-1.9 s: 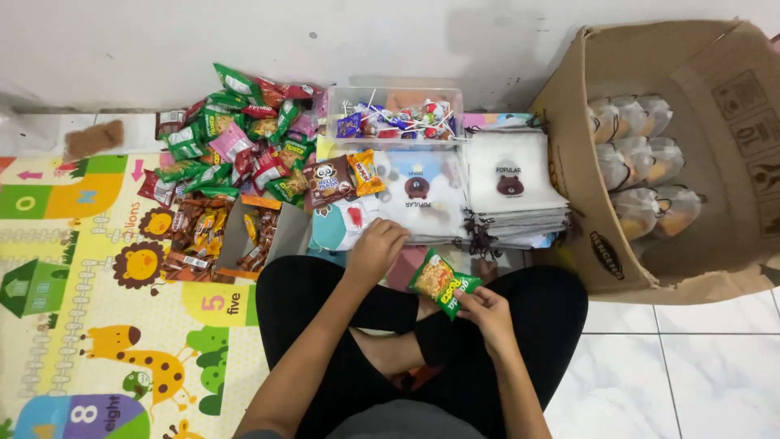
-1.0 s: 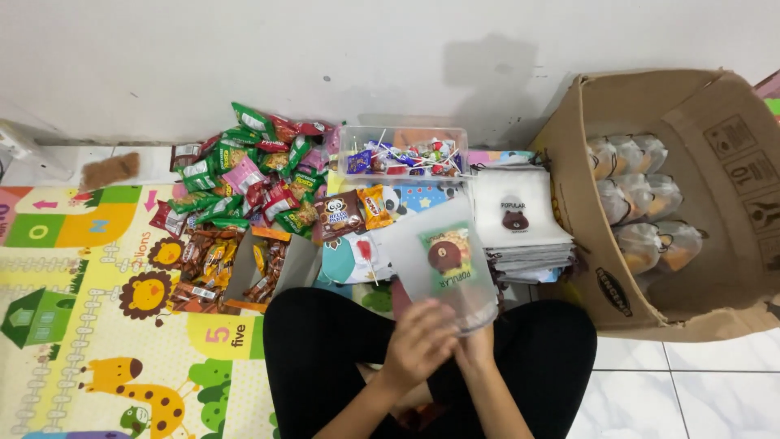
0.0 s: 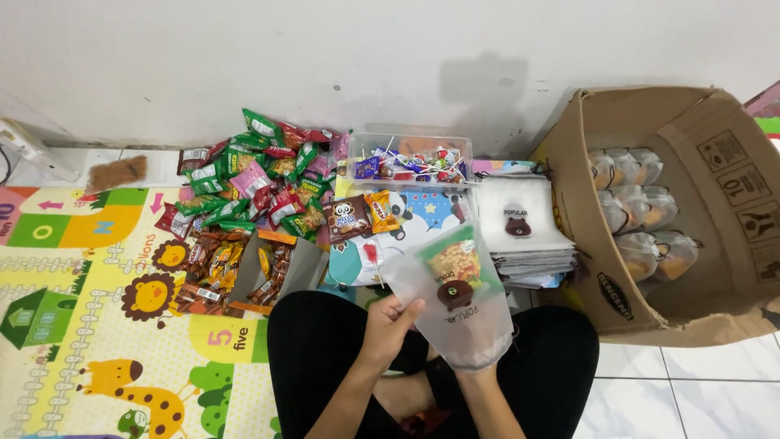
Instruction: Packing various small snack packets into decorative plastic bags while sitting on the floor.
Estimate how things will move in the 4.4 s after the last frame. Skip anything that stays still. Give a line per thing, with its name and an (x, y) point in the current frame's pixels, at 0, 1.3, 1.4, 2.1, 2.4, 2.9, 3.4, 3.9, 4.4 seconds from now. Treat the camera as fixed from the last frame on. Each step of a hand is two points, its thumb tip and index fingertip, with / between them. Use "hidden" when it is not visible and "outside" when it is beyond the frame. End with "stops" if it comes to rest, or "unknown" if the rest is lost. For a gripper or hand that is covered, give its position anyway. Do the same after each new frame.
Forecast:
translucent bear-print drawstring bag: (452, 296) (436, 241) (435, 244) (440, 243) (440, 243) (440, 243) (440, 243) (440, 243) (443, 250)
green snack packet: (456, 263) (438, 217) (438, 222) (449, 223) (449, 223) (449, 223) (449, 223) (449, 223) (451, 230)
brown panda biscuit packet: (347, 218) (347, 218) (347, 218) (347, 218) (350, 214) (334, 219) (439, 325) (453, 335) (437, 270)
left hand: (419, 306)/(426, 298) (441, 305)/(441, 273) (428, 298)/(429, 269) (422, 271)/(410, 248) (352, 232)/(338, 216) (338, 230)/(320, 226) (425, 326)/(426, 304) (426, 302)/(434, 289) (436, 304)/(441, 293)
right hand: (464, 312)/(464, 302) (467, 294)/(460, 289) (468, 292)/(456, 282) (456, 413)/(445, 420) unknown

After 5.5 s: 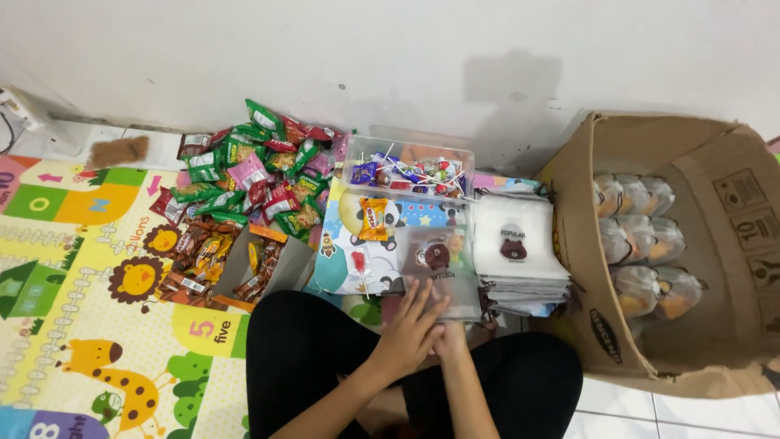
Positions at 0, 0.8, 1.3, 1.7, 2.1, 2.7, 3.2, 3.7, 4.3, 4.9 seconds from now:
left hand: (441, 325)/(450, 297) (464, 257)/(453, 232) (473, 282)/(460, 250) (470, 277)/(458, 244) (450, 251)/(442, 230) (425, 218)/(415, 229) (422, 217)/(422, 220) (427, 215)/(420, 225) (446, 230)/(443, 210) (440, 328)/(444, 300)
right hand: (440, 295)/(433, 277) (442, 300)/(445, 281) (443, 299)/(441, 281) (443, 296)/(438, 279) (442, 298)/(436, 281) (465, 291)/(447, 275) (471, 288)/(453, 267) (466, 291)/(448, 274) (458, 297)/(441, 284) (468, 300)/(453, 283)

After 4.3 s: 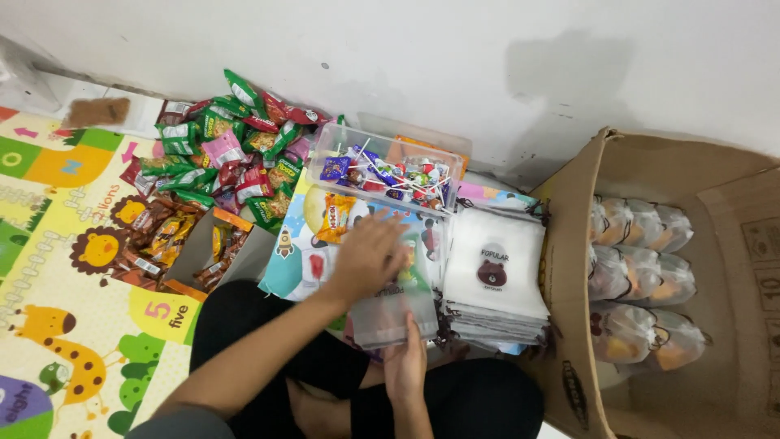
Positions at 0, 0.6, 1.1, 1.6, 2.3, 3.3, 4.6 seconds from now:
translucent bear-print drawstring bag: (392, 290) (380, 286) (376, 279) (376, 279) (376, 279) (387, 284) (391, 279)
green snack packet: (409, 268) (397, 263) (396, 259) (396, 259) (396, 259) (406, 265) (412, 262)
red lollipop in clear wrapper: (317, 266) (317, 266) (317, 266) (317, 266) (311, 283) (418, 343) (414, 279)
left hand: (403, 246)/(401, 224) (387, 350)/(394, 322) (358, 342)/(356, 320) (318, 377)/(326, 373) (340, 393)/(348, 393) (381, 348)/(398, 332) (362, 326)/(357, 287)
right hand: (412, 319)/(397, 301) (424, 322)/(412, 301) (375, 356)/(367, 366) (330, 265)/(325, 245) (330, 282)/(327, 273) (433, 357)/(429, 346) (375, 354)/(366, 347)

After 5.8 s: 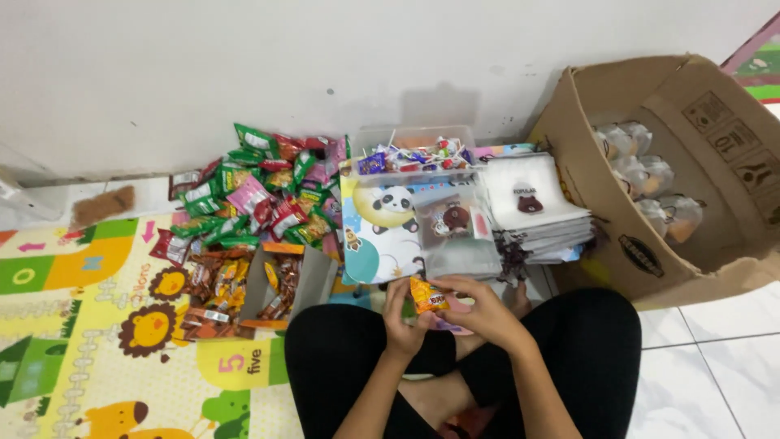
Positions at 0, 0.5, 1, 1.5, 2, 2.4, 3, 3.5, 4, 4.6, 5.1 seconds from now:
translucent bear-print drawstring bag: (457, 233) (457, 233) (457, 229) (450, 235) (448, 228) (446, 230) (440, 238) (437, 243) (433, 237) (423, 238) (409, 240)
brown panda biscuit packet: (447, 219) (447, 219) (447, 217) (440, 223) (440, 215) (437, 214) (435, 219) (434, 223) (431, 222) (424, 222) (416, 236)
red lollipop in clear wrapper: (480, 224) (480, 224) (479, 219) (474, 221) (472, 221) (470, 221) (466, 231) (462, 236) (459, 234) (429, 250) (388, 242)
orange wafer packet: (428, 296) (463, 285) (462, 284) (447, 256) (438, 247) (435, 247) (429, 252) (424, 254) (422, 254) (402, 248) (383, 221)
left hand: (432, 314)/(412, 280) (446, 311)/(424, 281) (433, 280)/(439, 271) (442, 287)/(446, 276) (425, 280)/(437, 268) (421, 276)/(431, 265) (405, 274)/(410, 261) (401, 274)/(405, 264) (367, 273)/(370, 263) (322, 269)/(285, 257) (417, 290)/(398, 267)
right hand: (439, 314)/(429, 281) (483, 287)/(478, 273) (481, 278)/(492, 271) (456, 273)/(465, 264) (461, 279)/(457, 279) (488, 271)/(483, 284) (473, 291)/(469, 293) (461, 299)/(463, 296) (507, 283)/(496, 288) (476, 285)/(474, 267) (452, 291)/(446, 281)

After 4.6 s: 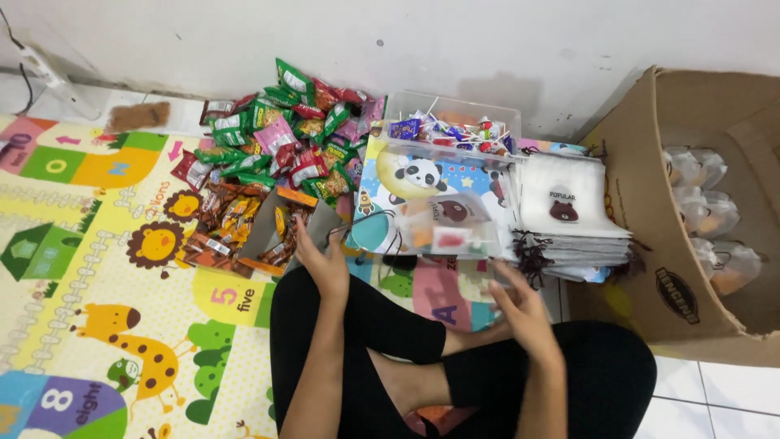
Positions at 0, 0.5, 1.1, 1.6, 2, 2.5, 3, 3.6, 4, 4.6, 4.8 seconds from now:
translucent bear-print drawstring bag: (446, 226) (431, 225) (426, 219) (426, 220) (412, 222) (410, 225) (367, 206) (441, 233) (454, 225) (447, 226) (446, 225)
brown panda biscuit packet: (451, 210) (438, 223) (433, 224) (432, 224) (416, 226) (412, 231) (376, 210) (448, 239) (462, 233) (455, 233) (453, 231)
red lollipop in clear wrapper: (450, 240) (408, 223) (405, 213) (407, 206) (398, 201) (395, 206) (349, 187) (435, 209) (436, 206) (430, 206) (430, 203)
orange wafer packet: (422, 232) (407, 199) (411, 195) hidden hidden hidden hidden hidden hidden hidden hidden
left hand: (335, 236)/(300, 216) (428, 279)/(412, 251) (398, 258)/(399, 244) (383, 248)/(387, 231) (348, 224)/(351, 218) (348, 233)/(349, 230) (323, 226)/(322, 221) (396, 248)/(398, 243) (423, 253)/(428, 268) (415, 254)/(410, 250) (409, 250)/(403, 247)
right hand: (493, 288)/(495, 268) (466, 288)/(462, 277) (459, 268)/(463, 251) (454, 268)/(454, 268) (444, 279)/(436, 275) (432, 274)/(423, 271) (429, 280)/(416, 280) (461, 272)/(449, 278) (477, 274)/(465, 281) (471, 277)/(469, 273) (475, 278)/(474, 275)

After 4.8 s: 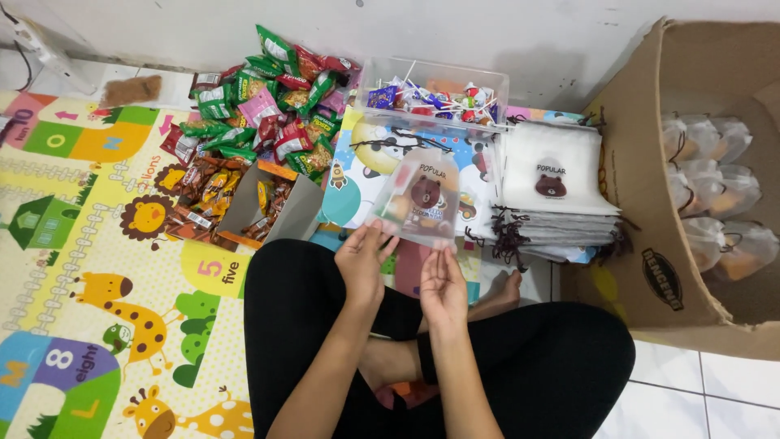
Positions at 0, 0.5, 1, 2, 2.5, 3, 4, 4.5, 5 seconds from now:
translucent bear-print drawstring bag: (420, 198) (423, 202) (410, 207) (572, 364) (770, 237) (695, 255) (678, 262) (725, 240) (725, 240)
red lollipop in clear wrapper: (403, 174) (408, 179) (396, 181) (557, 329) hidden hidden hidden hidden hidden
orange wafer packet: hidden hidden hidden (627, 407) (779, 261) (690, 272) hidden hidden hidden
left hand: (375, 224)/(373, 221) (378, 223)/(379, 224) (358, 226)/(357, 218) (486, 279)/(500, 271) (429, 196)/(435, 187) (431, 193)/(439, 187) (432, 194)/(440, 186) (436, 200)/(443, 192) (437, 202)/(448, 202)
right hand: (452, 254)/(452, 251) (451, 242)/(436, 251) (441, 250)/(432, 255) (689, 398)/(687, 376) outside (718, 260)/(730, 268) (656, 233)/(637, 248) (755, 177)/(751, 157) (602, 222)/(591, 216)

